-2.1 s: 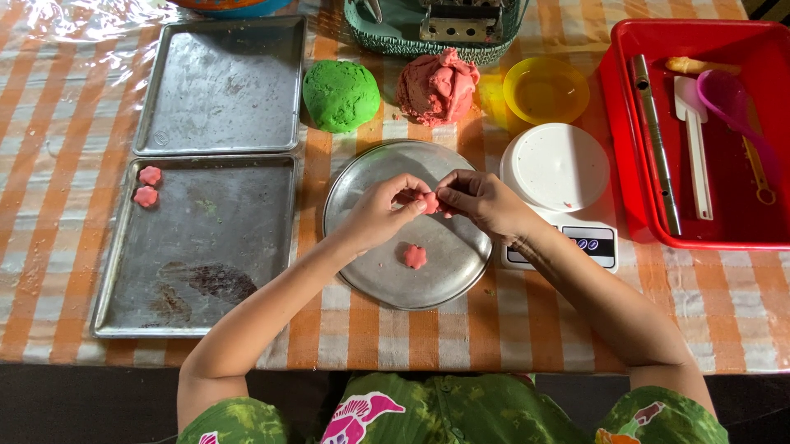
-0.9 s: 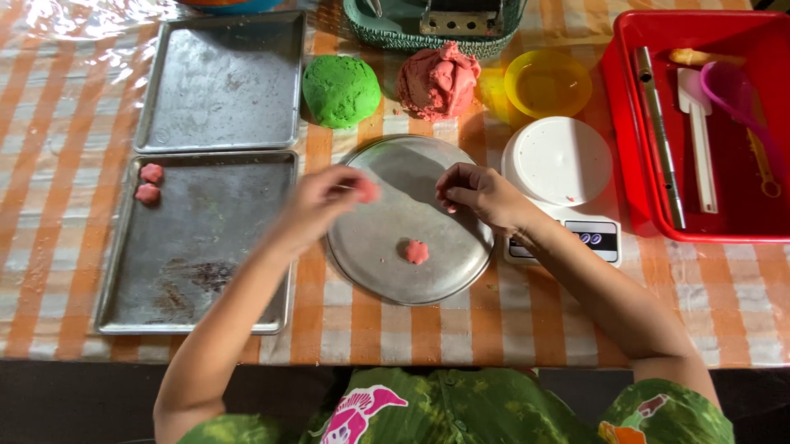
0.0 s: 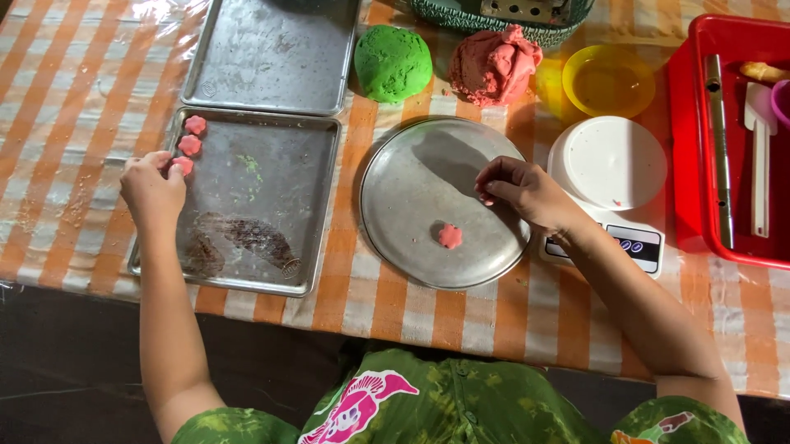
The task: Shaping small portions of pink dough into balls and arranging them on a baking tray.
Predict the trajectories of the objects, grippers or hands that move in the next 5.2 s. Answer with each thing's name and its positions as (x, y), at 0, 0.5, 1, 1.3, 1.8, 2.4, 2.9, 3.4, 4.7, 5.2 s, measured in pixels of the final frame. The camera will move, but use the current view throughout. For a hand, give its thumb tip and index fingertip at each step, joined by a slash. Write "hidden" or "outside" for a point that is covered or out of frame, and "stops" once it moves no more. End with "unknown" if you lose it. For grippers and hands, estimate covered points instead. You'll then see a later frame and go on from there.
pink flower-shaped dough piece: (449, 236) (449, 236) (449, 236) (455, 242) (455, 243) (474, 177) (473, 167) (467, 171) (175, 192) (173, 193)
left hand: (175, 166)/(171, 157) (187, 167)/(178, 166) (354, 188)/(351, 170) (454, 249)/(459, 234) (450, 251)/(445, 245) (475, 178)/(473, 169) (474, 170)/(471, 163) (471, 179)/(471, 169) (167, 194)/(162, 192) (179, 197)/(167, 188)
right hand: (485, 187)/(479, 187) (484, 187)/(477, 189) (481, 183)/(471, 189) (483, 186)/(472, 185) (483, 188)/(473, 186) (489, 168)/(477, 184) (474, 185)/(477, 177) (487, 174)/(485, 175) (482, 196)/(476, 197) (483, 195)/(477, 197)

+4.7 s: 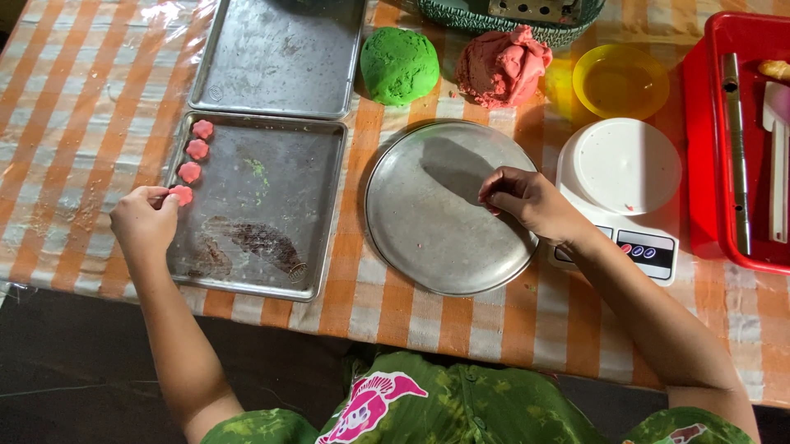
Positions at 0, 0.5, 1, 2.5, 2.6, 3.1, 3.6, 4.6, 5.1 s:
white plastic spatula: (780, 154) (780, 154) (780, 154) (780, 154) (780, 154) (780, 154) (785, 157) (534, 99) (513, 94)
shiny metal rod: (737, 153) (737, 153) (737, 153) (737, 153) (737, 153) (746, 141) (725, 112) stops
left hand: (174, 197)/(170, 194) (186, 199)/(175, 190) (194, 198)/(172, 188) (455, 115)/(452, 114) (455, 106)/(449, 106) (508, 117)/(490, 29) (499, 104)/(477, 47) (483, 110)/(476, 48) (477, 91)/(475, 66)
right hand: (488, 198)/(482, 199) (488, 198)/(482, 199) (486, 197)/(479, 192) (480, 34)/outside (563, 25)/outside (723, 205)/(733, 151) (766, 190)/outside (545, 132)/(551, 118) (515, 128)/(531, 97)

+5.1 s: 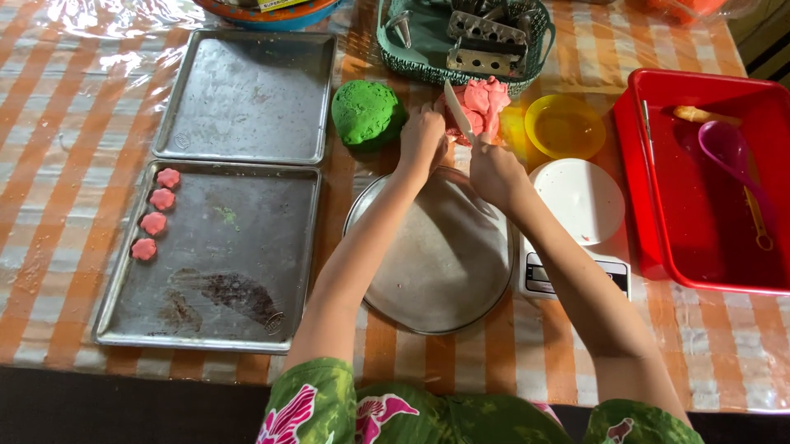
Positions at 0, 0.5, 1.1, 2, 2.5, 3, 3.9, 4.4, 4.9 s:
white plastic spatula: (474, 139) (474, 138) (465, 140) (522, 118) (737, 142) (702, 167) (674, 149) (498, 122) (485, 120)
palm-sized portion of pink dough: hidden hidden hidden (460, 122) (601, 199) (594, 202) stops
left hand: (439, 134)/(437, 113) (435, 126)/(434, 122) (442, 126)/(439, 132) (471, 146)/(460, 111) (592, 200)/(601, 182) (483, 117)/(476, 128) (472, 112)/(472, 63) (467, 107)/(456, 110) (448, 90)/(445, 102)
right hand: (477, 168)/(490, 141) (475, 165)/(486, 140) (449, 153)/(467, 143) (524, 121)/(499, 109) (736, 127)/(708, 131) (703, 178)/(704, 174) (657, 142)/(669, 107) (506, 156)/(501, 103) (498, 146)/(491, 99)

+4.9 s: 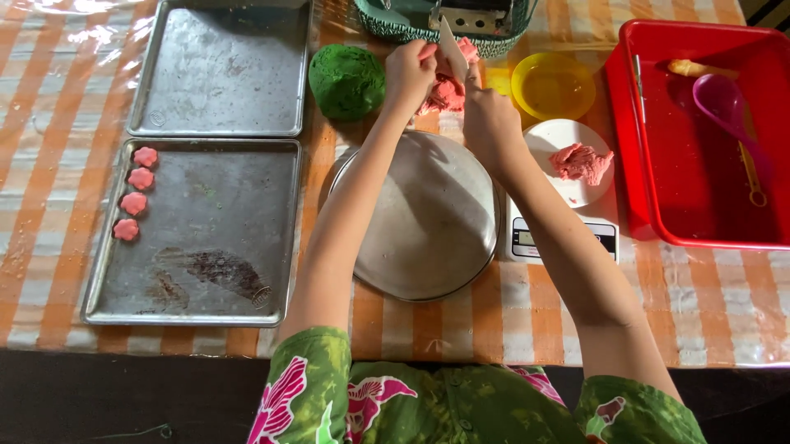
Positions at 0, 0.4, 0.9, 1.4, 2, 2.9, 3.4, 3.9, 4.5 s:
white plastic spatula: (468, 84) (471, 88) (688, 84) (740, 147) (733, 135) (489, 100) (466, 91) (698, 108) (724, 111)
small pink dough chunk: (427, 52) (455, 55) (551, 140) (550, 151) stops
small pink dough chunk: hidden hidden hidden hidden hidden hidden (447, 89) (572, 153) (551, 192)
left hand: (433, 56)/(430, 69) (458, 52)/(469, 45) (550, 129)/(553, 137) (448, 35)/(449, 71) (386, 16)/(347, 63) (446, 83)/(433, 83) (439, 89)/(434, 94) (575, 155)/(573, 149) (444, 40)/(437, 53)
right hand: (486, 114)/(477, 62) (480, 106)/(473, 92) (686, 54)/(675, 57) (764, 106)/(743, 112) (748, 108)/(729, 109) (497, 125)/(498, 71) (481, 115)/(467, 88) (708, 62)/(713, 33) (729, 104)/(717, 94)

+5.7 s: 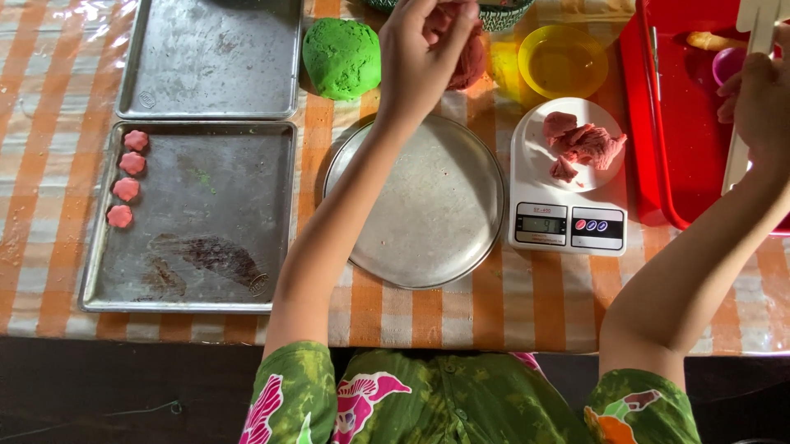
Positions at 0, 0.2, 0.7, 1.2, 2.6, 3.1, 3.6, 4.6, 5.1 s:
white plastic spatula: (753, 80) (757, 80) (610, 66) (482, 64) hidden hidden hidden (690, 114) (690, 114)
palm-sized portion of pink dough: (595, 147) (595, 147) (595, 147) (595, 147) (595, 147) (595, 147) (595, 147) (496, 93) (425, 187)
left hand: (471, 11)/(471, 3) (456, 15)/(451, 11) (455, 45)/(464, 8) (454, 38)/(449, 45) outside/(454, 11) outside/(365, 23) (593, 166)/(613, 83) (518, 88)/(516, 104) (384, 132)/(424, 140)
right hand: (761, 57)/(751, 48) (764, 58)/(772, 26) (615, 69)/(601, 45) (494, 98)/(491, 42) unknown

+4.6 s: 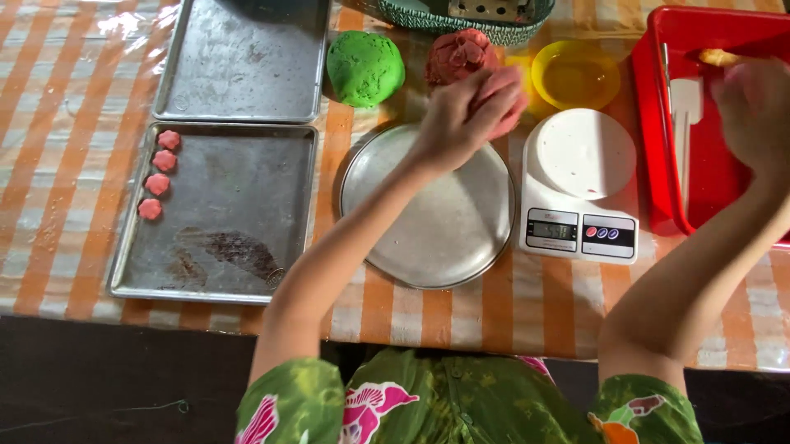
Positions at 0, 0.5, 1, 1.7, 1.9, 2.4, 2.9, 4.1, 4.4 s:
palm-sized portion of pink dough: (499, 102) (431, 190) (417, 191) (425, 171) (428, 178) (442, 184) (455, 187) (405, 191) (403, 185)
left hand: (519, 97)/(519, 113) (394, 138)/(432, 147) (368, 144)/(421, 122) (424, 170)/(422, 145) (421, 171)/(426, 154) (431, 203)/(428, 138) (441, 184)/(448, 155) (388, 160)/(396, 172) (389, 159)/(398, 152)
right hand: (711, 81)/(711, 72) (422, 189)/(415, 183) (410, 241)/(420, 165) (439, 189)/(421, 126) (457, 145)/(439, 109) (437, 149)/(417, 139) (459, 130)/(448, 183) (443, 199)/(441, 193) (416, 199)/(418, 186)

